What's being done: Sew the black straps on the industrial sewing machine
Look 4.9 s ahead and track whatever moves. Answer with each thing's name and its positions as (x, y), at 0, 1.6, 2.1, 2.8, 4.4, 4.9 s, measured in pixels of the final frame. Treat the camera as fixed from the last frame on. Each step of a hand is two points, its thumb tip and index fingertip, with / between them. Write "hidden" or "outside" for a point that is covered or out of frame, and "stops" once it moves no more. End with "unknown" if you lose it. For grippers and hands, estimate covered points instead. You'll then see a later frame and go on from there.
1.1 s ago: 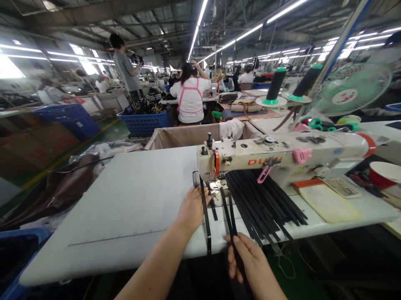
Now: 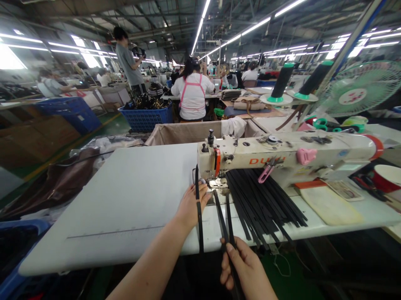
black strap: (222, 223) (214, 211) (214, 211) (212, 204) hidden hidden
black strap: (230, 223) (222, 215) (224, 218) (228, 223) (214, 210) (213, 208)
right hand: (225, 240)/(220, 242) (218, 224)/(218, 223) (218, 227)/(216, 227) (228, 235)/(225, 248) (220, 223)/(215, 212) (219, 221)/(214, 211)

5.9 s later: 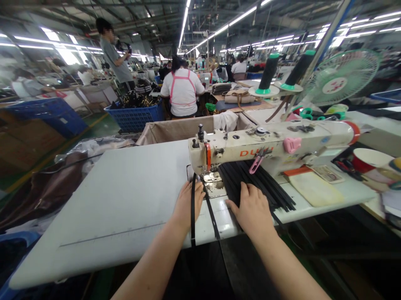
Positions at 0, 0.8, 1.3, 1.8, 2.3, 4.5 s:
black strap: (211, 213) (206, 195) hidden hidden hidden hidden
bundle of black straps: hidden hidden hidden (238, 180) (239, 204) (227, 221)
left hand: (203, 192)/(205, 186) (204, 191)/(206, 187) (205, 195)/(207, 186) (206, 194)/(206, 184) (197, 185)/(200, 184) (197, 166)/(198, 166)
right hand: (231, 198)/(241, 183) (237, 192)/(237, 189) (238, 190)/(236, 189) (240, 190)/(238, 187) (232, 204)/(233, 208) (220, 237)/(223, 246)

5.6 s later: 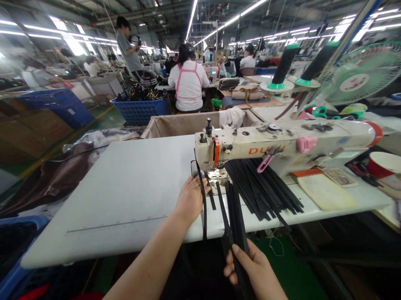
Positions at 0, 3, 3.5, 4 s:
bundle of black straps: (237, 227) (229, 211) (231, 216) (232, 220)
left hand: (207, 187)/(210, 183) (200, 170)/(203, 165) (208, 185)/(210, 180) (209, 187)/(210, 180)
right hand: (231, 240)/(231, 247) (220, 225)/(220, 224) unknown

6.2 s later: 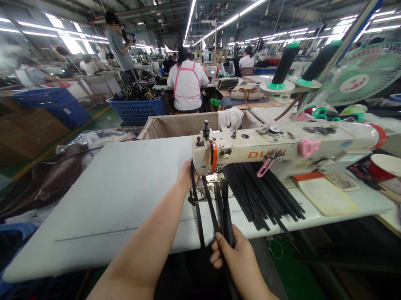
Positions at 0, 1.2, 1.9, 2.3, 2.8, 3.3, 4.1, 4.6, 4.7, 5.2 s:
bundle of black straps: (224, 218) (227, 221) (229, 233) (229, 231) (228, 229) (224, 221) (222, 217) (224, 217) (224, 217) (226, 224)
left hand: (202, 167)/(204, 164) (205, 190)/(207, 186) (206, 190)/(208, 186) (206, 190)/(207, 185) (205, 189)/(207, 184) (198, 175)/(203, 172) (202, 167)/(203, 166) unknown
right hand: (213, 227)/(217, 227) (221, 232)/(220, 239) (223, 248)/(222, 250) (223, 245)/(224, 248) (223, 244)/(225, 243) (217, 235)/(222, 236) (215, 226)/(221, 230) (216, 224)/(221, 229) (216, 225)/(221, 229) (222, 235)/(221, 244)

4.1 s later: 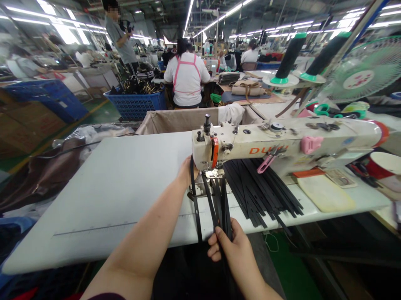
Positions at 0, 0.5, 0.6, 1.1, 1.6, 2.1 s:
bundle of black straps: (222, 212) (223, 213) (223, 212) (226, 219) (226, 226) (230, 227)
right hand: (214, 221)/(220, 225) (216, 220)/(221, 224) (216, 220)/(220, 224) (221, 230)/(220, 239) (221, 242)/(220, 248) (223, 239)/(221, 238)

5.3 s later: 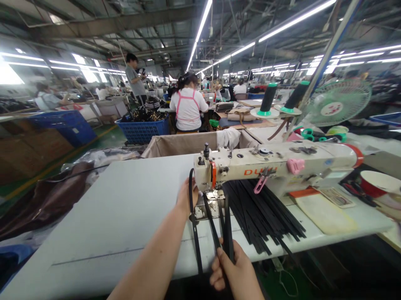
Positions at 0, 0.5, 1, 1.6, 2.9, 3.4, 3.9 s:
bundle of black straps: (226, 232) (226, 233) (229, 244) (228, 243) (223, 235) stops
left hand: (197, 184)/(201, 179) (206, 209)/(208, 201) stops
right hand: (216, 241)/(219, 240) (215, 242)/(219, 243) (233, 258)/(223, 269) (230, 259)/(224, 263) (216, 244)/(219, 244) stops

